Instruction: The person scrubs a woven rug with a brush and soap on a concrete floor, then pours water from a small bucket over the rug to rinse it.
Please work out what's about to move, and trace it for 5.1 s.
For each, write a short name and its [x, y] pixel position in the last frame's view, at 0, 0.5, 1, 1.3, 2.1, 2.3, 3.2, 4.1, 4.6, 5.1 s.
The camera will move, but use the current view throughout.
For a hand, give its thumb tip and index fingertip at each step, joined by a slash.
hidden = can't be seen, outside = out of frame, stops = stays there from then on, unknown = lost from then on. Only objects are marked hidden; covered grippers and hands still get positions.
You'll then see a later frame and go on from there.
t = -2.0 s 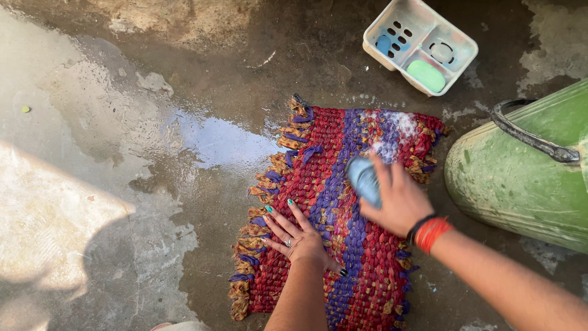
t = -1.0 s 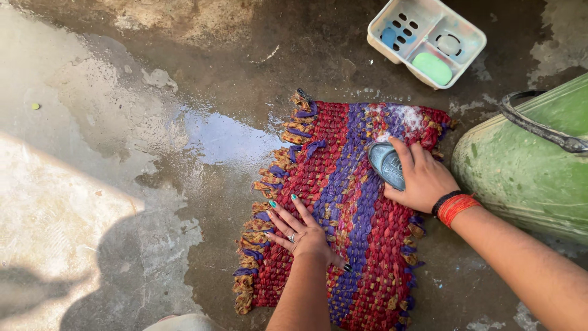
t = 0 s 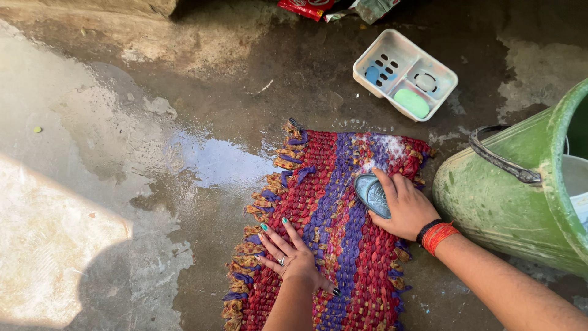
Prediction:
blue-grey scrub brush with red bristles: [374, 196] [349, 219] [359, 218] [350, 221] [362, 177] [345, 178] [290, 217] [373, 212] outside outside
left hand: [335, 290]/[281, 223] [333, 286]/[276, 223] [368, 241]/[349, 190] [348, 243]/[339, 194] [368, 194]/[365, 165] [356, 198]/[356, 168] [300, 245]/[295, 207] [340, 235]/[327, 188] [484, 243]/[435, 131] [410, 290]/[370, 188]
right hand: [372, 215]/[377, 168] [381, 225]/[371, 168] [387, 235]/[374, 162] [381, 235]/[374, 160] [385, 237]/[375, 164] [383, 236]/[374, 158] [379, 230]/[375, 161] [344, 228]/[400, 212] outside/[552, 168] outside

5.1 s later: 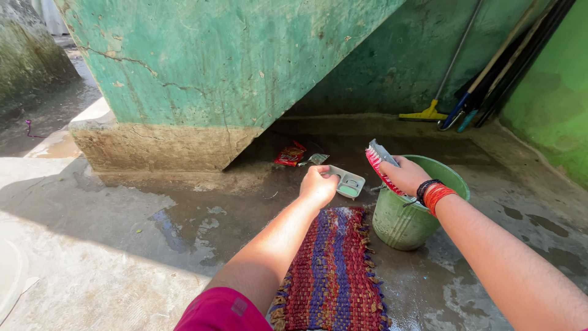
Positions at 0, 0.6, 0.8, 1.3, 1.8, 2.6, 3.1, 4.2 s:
blue-grey scrub brush with red bristles: [388, 170] [406, 172] [419, 166] [397, 159] [389, 173] [321, 274] [366, 260] [341, 281]
small white bucket with wire handle: [410, 201] [410, 201] [410, 201] [410, 201] [410, 201] [410, 201] [410, 201] [399, 215]
left hand: [337, 178]/[325, 169] [358, 163]/[347, 153] [362, 170]/[354, 163] [353, 176]/[347, 171] [333, 182]/[327, 177] [311, 312]/[309, 286] [306, 305]/[301, 299] [349, 222]/[349, 220]
right hand: [382, 166]/[390, 159] [404, 165]/[402, 168] [418, 159]/[414, 162] [396, 151]/[400, 156] [388, 165]/[398, 170] [317, 286]/[332, 259] [358, 267]/[374, 246] [400, 211]/[409, 222]

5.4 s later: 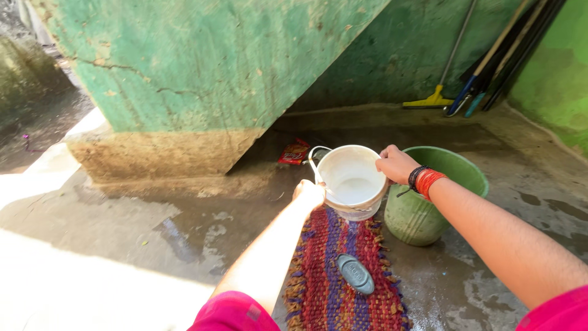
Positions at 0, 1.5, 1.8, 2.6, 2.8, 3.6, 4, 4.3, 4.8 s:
small white bucket with wire handle: [353, 182] [328, 212] [296, 213] [332, 211] [334, 216] [293, 204] [345, 202] [343, 204] [304, 207]
left hand: [328, 181]/[321, 197] [329, 189]/[308, 194] [299, 190]/[283, 194] [321, 188]/[310, 184] [327, 191]/[315, 190] [278, 185]/[269, 194] [335, 185]/[322, 193] [334, 185]/[319, 191] [300, 191]/[288, 196]
right hand: [378, 166]/[384, 161] [360, 180]/[363, 180] [368, 142]/[362, 149] [337, 220]/[329, 219] [327, 223]/[334, 229] [350, 178]/[344, 173] [356, 220]/[352, 213] [345, 216]/[354, 216] [372, 142]/[363, 146]

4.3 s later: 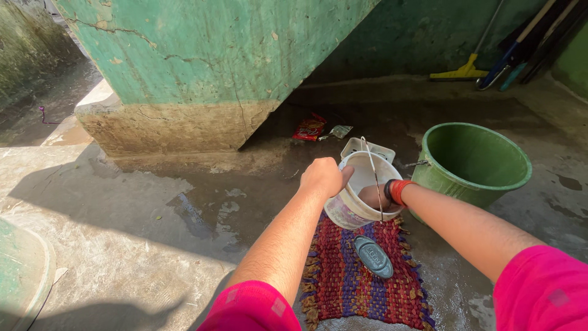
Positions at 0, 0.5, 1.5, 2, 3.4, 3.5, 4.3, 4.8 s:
small white bucket with wire handle: [361, 191] [316, 192] [359, 196] [301, 187] [374, 212] [375, 207] [327, 206] [322, 215]
left hand: [352, 170]/[334, 175] [313, 174]/[299, 179] [352, 171]/[332, 174] [294, 167]/[281, 173] [377, 190]/[354, 195] [376, 186]/[354, 192] [336, 187]/[314, 188] [330, 196]/[307, 192]
right hand: [359, 203]/[369, 203] [394, 124]/[384, 127] [355, 195]/[362, 202] [367, 166]/[366, 176] [379, 218]/[373, 208] [379, 216]/[374, 207] [384, 141]/[397, 156] [395, 152]/[394, 151]

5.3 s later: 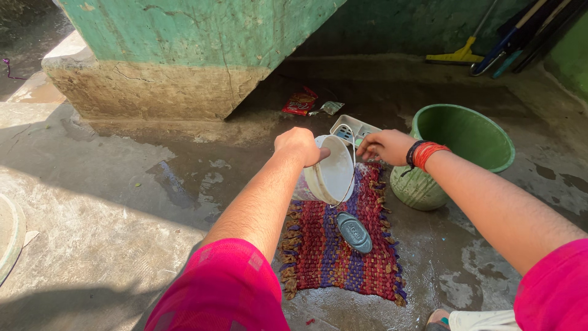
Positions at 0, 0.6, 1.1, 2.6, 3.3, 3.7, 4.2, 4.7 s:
small white bucket with wire handle: [324, 171] [368, 163] [315, 154] [372, 168] [321, 172] [324, 178] [351, 172] [365, 171]
left hand: [330, 153]/[307, 153] [366, 143]/[349, 149] [317, 139]/[298, 143] [376, 148]/[356, 153] [330, 155]/[306, 153] [331, 161]/[306, 160] [350, 153]/[326, 155] [357, 147]/[338, 149]
right hand: [368, 148]/[360, 151] [364, 180]/[369, 180] [393, 113]/[382, 113] [377, 189]/[382, 188] [382, 154]/[399, 159] [382, 171]/[396, 177] [358, 183]/[352, 175] [370, 192]/[379, 188]

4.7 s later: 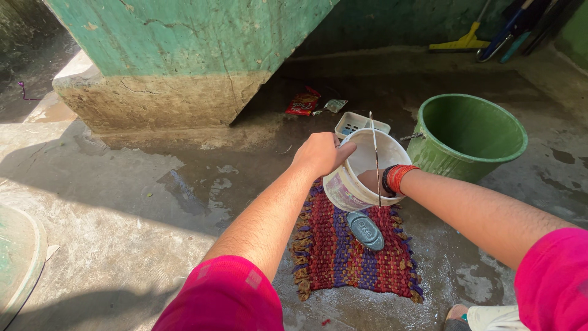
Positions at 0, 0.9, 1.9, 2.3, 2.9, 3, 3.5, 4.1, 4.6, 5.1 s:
small white bucket with wire handle: [364, 172] [317, 179] [334, 176] [346, 178] [287, 167] [286, 167] [299, 166] [362, 171] [361, 167] [307, 165]
left hand: [354, 147]/[335, 151] [314, 159]/[294, 167] [334, 158]/[312, 162] [342, 157]/[323, 162] [286, 148]/[271, 151] [284, 148]/[267, 152] [293, 148]/[277, 156] [358, 148]/[335, 152] [358, 144]/[339, 150] [308, 148]/[289, 153]
right hand: [373, 192]/[382, 187] [345, 151]/[354, 166] [349, 183]/[338, 185] [351, 194]/[347, 189] [348, 183]/[340, 189] [347, 187]/[338, 192] [344, 178]/[330, 181] [360, 176]/[350, 171] [367, 185]/[362, 181] [366, 145]/[360, 146]

